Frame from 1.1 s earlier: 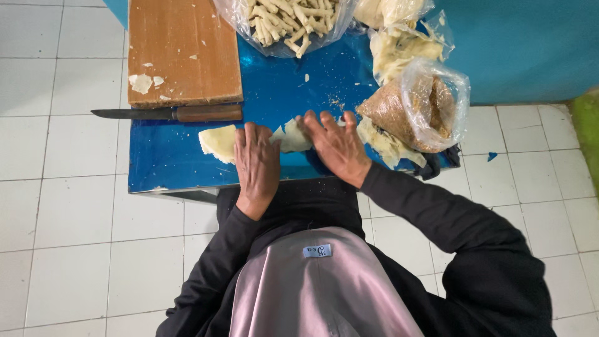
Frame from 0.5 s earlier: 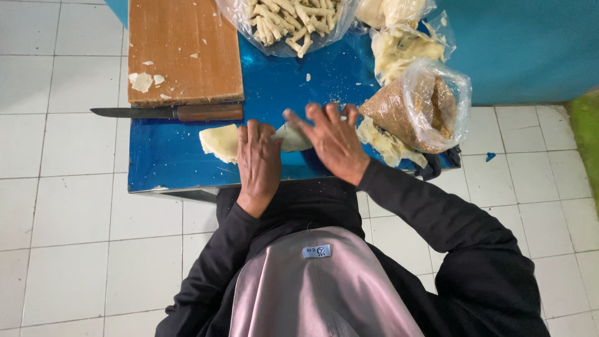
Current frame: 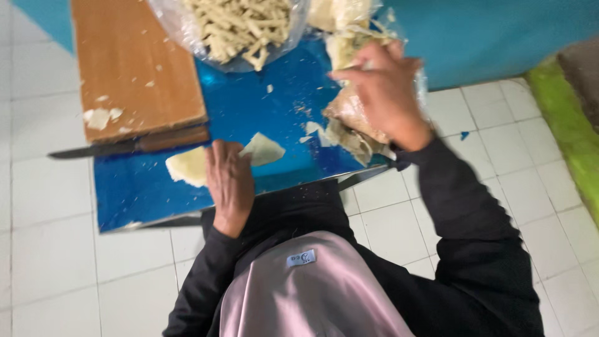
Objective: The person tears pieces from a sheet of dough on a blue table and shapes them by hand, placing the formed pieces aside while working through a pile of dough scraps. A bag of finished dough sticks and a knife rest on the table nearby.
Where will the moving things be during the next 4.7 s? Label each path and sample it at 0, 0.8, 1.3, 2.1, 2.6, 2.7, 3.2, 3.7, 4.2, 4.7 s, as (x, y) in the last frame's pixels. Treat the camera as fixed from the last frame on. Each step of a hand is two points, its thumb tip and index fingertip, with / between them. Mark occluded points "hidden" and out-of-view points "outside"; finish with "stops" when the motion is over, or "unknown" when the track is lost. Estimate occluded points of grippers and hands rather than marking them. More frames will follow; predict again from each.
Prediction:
left hand: (250, 156)/(243, 150) (245, 157)/(239, 145) (252, 153)/(244, 140) (256, 156)/(259, 148) (257, 159)/(257, 149) (262, 163)/(259, 152) (258, 143)/(257, 144) (263, 152)/(258, 147) (260, 152)/(256, 147) (258, 150)/(254, 144)
right hand: (364, 89)/(335, 82) (403, 111)/(405, 112) (262, 150)/(264, 147) (305, 159)/(291, 156) (275, 159)/(273, 150) (274, 155)/(273, 150) (268, 145)/(268, 143) (267, 157)/(269, 148) (268, 150)/(268, 141) (270, 148)/(268, 138)

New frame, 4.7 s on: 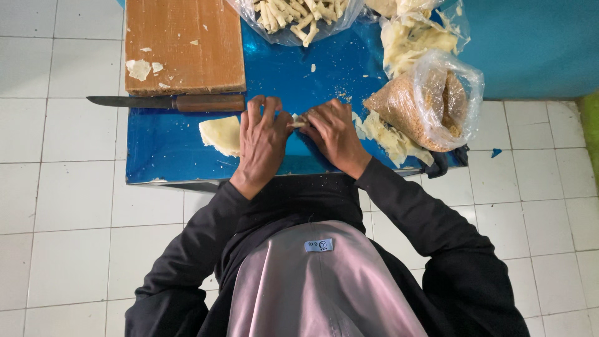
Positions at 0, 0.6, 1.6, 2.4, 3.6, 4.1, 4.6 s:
stack of pale yellow dough wrappers: (220, 134) (220, 134) (238, 117) (269, 120) (268, 109) (269, 121) (241, 123)
thin dough wrapper piece: hidden hidden hidden hidden (286, 100) (295, 102) (291, 113)
left hand: (291, 128)/(287, 121) (274, 119)/(276, 106) (231, 116)/(223, 109) (264, 122)/(261, 109) (263, 118)/(260, 106) (264, 116)/(258, 111) (228, 132)/(223, 123)
right hand: (302, 128)/(302, 118) (301, 122)/(298, 113) (247, 137)/(248, 117) (284, 115)/(280, 116) (271, 125)/(277, 112) (307, 101)/(306, 100) (298, 130)/(294, 121)

